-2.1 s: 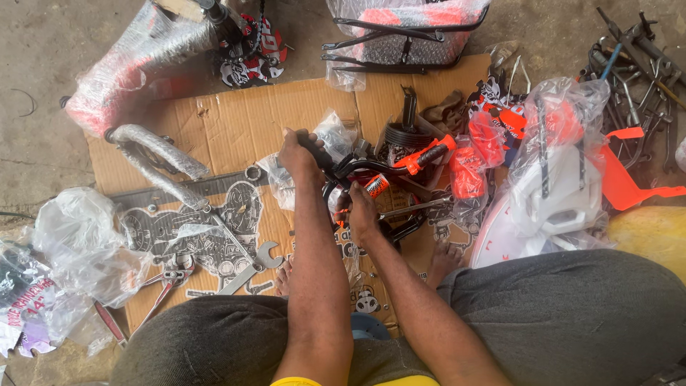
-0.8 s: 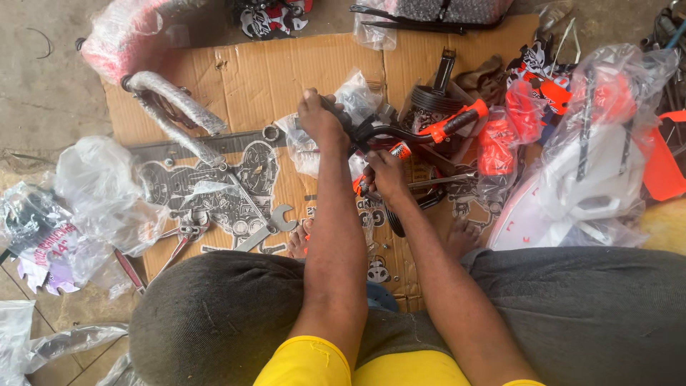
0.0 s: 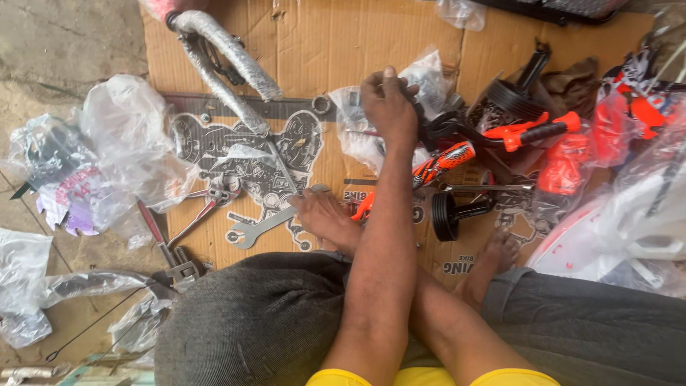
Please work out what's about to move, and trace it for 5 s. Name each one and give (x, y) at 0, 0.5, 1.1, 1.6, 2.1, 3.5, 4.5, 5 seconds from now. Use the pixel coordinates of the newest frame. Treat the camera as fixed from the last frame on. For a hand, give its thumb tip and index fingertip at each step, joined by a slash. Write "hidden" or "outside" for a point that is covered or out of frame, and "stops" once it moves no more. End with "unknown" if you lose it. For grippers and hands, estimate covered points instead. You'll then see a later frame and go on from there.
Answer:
black handlebar with orange grips and pad: (442, 145) (440, 141) (462, 146) (443, 152) (451, 148) (447, 142) (436, 134) (432, 135)
silver offset ring spanner: (284, 168) (319, 175) (429, 193) (449, 181) (437, 175) (523, 145) (453, 158) (430, 173)
left hand: (383, 47)/(384, 54) (376, 56)/(400, 52) (385, 52)/(414, 58) (380, 46)/(406, 53) (385, 43)/(403, 47) (382, 17)/(402, 46) (358, 32)/(380, 62) (355, 35)/(377, 62)
right hand: (293, 203)/(287, 195) (342, 200)/(340, 191) (429, 162)/(418, 161) (459, 163)/(454, 160) (435, 168)/(427, 175) (518, 125)/(505, 122) (445, 143)/(441, 139) (421, 158)/(428, 153)

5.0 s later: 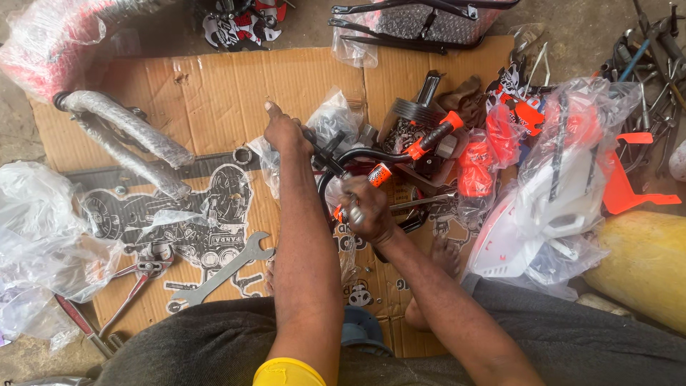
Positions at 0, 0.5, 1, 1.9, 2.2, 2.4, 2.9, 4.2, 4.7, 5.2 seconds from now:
silver offset ring spanner: (353, 206) (388, 142) (359, 192) (361, 194) (388, 141) (402, 146) (389, 137) (348, 196) (403, 131) (355, 193)
right hand: (342, 194)/(346, 188) (385, 130)/(376, 140) (349, 184)/(350, 181) (346, 188)/(348, 187) (384, 127)/(376, 135) (395, 141)/(389, 144) (380, 132)/(372, 139) (345, 188)/(347, 180) (398, 122)/(392, 131) (342, 181)/(347, 175)

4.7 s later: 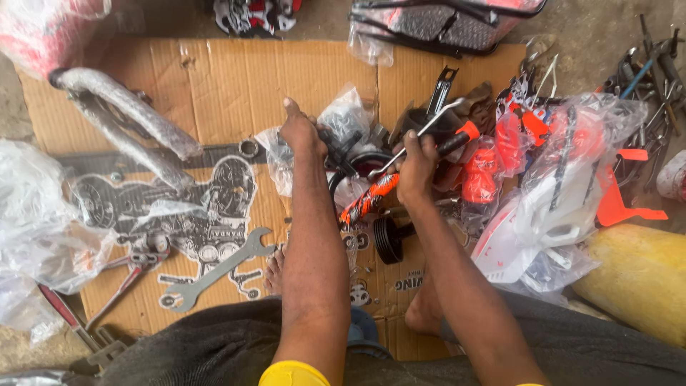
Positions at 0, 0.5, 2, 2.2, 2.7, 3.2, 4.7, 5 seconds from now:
silver offset ring spanner: (417, 136) (369, 197) (349, 202) (398, 143) (363, 188) (411, 146) hidden hidden
left hand: (278, 82)/(304, 101) (284, 81)/(306, 103) (287, 84)/(306, 103) (285, 83)/(304, 106) (284, 84)/(305, 105) (284, 83)/(305, 105) (282, 101)/(304, 90) (281, 101)/(306, 91)
right hand: (412, 126)/(405, 135) (357, 184)/(361, 178) (350, 191)/(351, 182) (393, 133)/(390, 140) (357, 182)/(359, 176) (403, 139)/(396, 144) (362, 162)/(358, 154) (362, 164)/(359, 160)

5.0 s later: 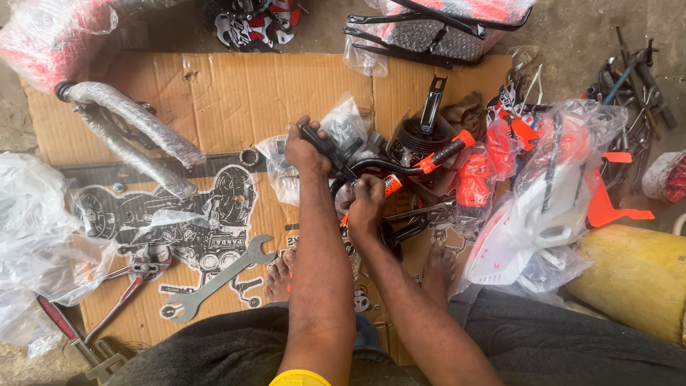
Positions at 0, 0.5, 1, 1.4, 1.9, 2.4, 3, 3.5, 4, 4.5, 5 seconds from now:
black handlebar with orange grips and pad: (363, 176) (361, 177) (363, 176) (363, 176) (363, 174) (365, 173) (405, 162) (483, 120) (458, 118) (457, 109) (450, 103)
left hand: (282, 111)/(305, 101) (281, 106)/(306, 102) (280, 109)/(307, 100) (279, 111)/(306, 99) (281, 110)/(306, 98) (287, 105)/(309, 99) (450, 90)/(436, 70) (552, 101)/(571, 41) (492, 173)/(493, 155) (481, 207)/(479, 193) (451, 169)/(452, 149)
right hand: (361, 171)/(358, 167) (357, 170)/(349, 180) (360, 170)/(351, 178) (360, 170)/(353, 176) (360, 170)/(356, 164) (366, 160)/(355, 167) (429, 168)/(431, 158) (529, 121)/(527, 119) (510, 124)/(504, 122) (515, 178)/(527, 174) (532, 178)/(556, 173)

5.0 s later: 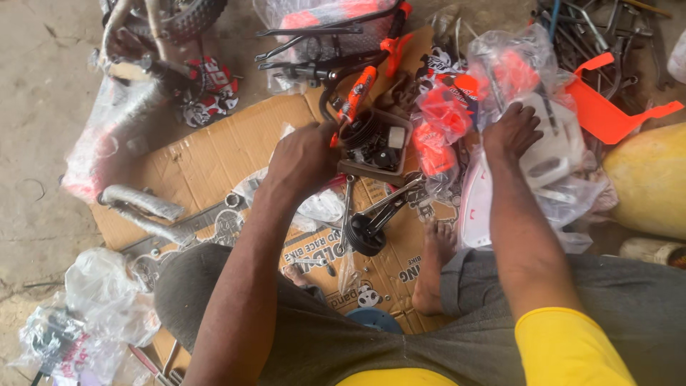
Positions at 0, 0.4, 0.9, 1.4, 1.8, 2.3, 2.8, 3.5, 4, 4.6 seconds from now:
white number plate with black bracket in plastic bag: (541, 139) (517, 114) (410, 154) (348, 270) (395, 243) (259, 100) (202, 104) (229, 210) (221, 177) (195, 266)
left hand: (339, 145)/(338, 129) (339, 139)/(330, 123) (330, 147)/(320, 129) (370, 259)/(367, 214) (367, 248)/(350, 188) (218, 130)/(219, 109) (178, 130)/(183, 123) (268, 191)/(267, 180) (244, 160)/(240, 161) (205, 182)/(212, 197)
right hand: (494, 119)/(516, 104) (546, 64)/(558, 64) (490, 91)/(511, 84) (360, 202)/(364, 199) (357, 151)/(355, 152) (396, 136)/(387, 134) (328, 196)/(321, 196) (294, 175)/(286, 165) (255, 137)/(248, 136) (225, 170)/(222, 194)

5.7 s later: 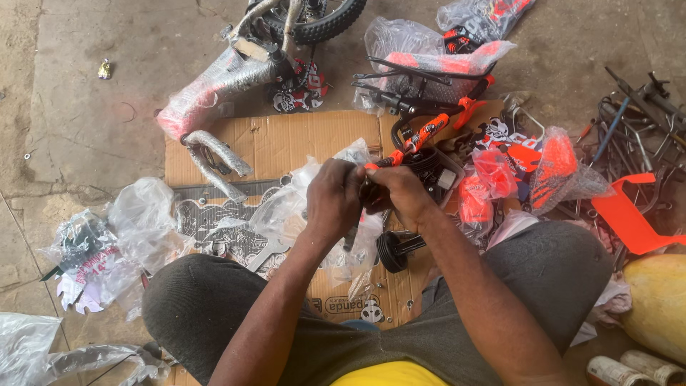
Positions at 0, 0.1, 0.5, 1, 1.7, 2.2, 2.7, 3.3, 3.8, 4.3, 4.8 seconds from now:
left hand: (359, 168)/(353, 172) (359, 167)/(350, 176) (363, 161)/(352, 177) (359, 160)/(349, 174) (358, 160)/(348, 175) (359, 159)/(350, 174) (359, 159)/(350, 173) (350, 165)/(352, 152) (350, 173)/(348, 158) (366, 198)/(347, 184) (367, 227)/(351, 216)
right hand: (370, 167)/(360, 183) (372, 168)/(363, 180) (386, 170)/(380, 163) (395, 153)/(375, 170) (394, 163)/(381, 159) (388, 168)/(380, 163) (389, 164)/(375, 169) (369, 171)/(359, 163) (361, 163)/(359, 149) (346, 173)/(338, 169) (334, 188)/(324, 181)

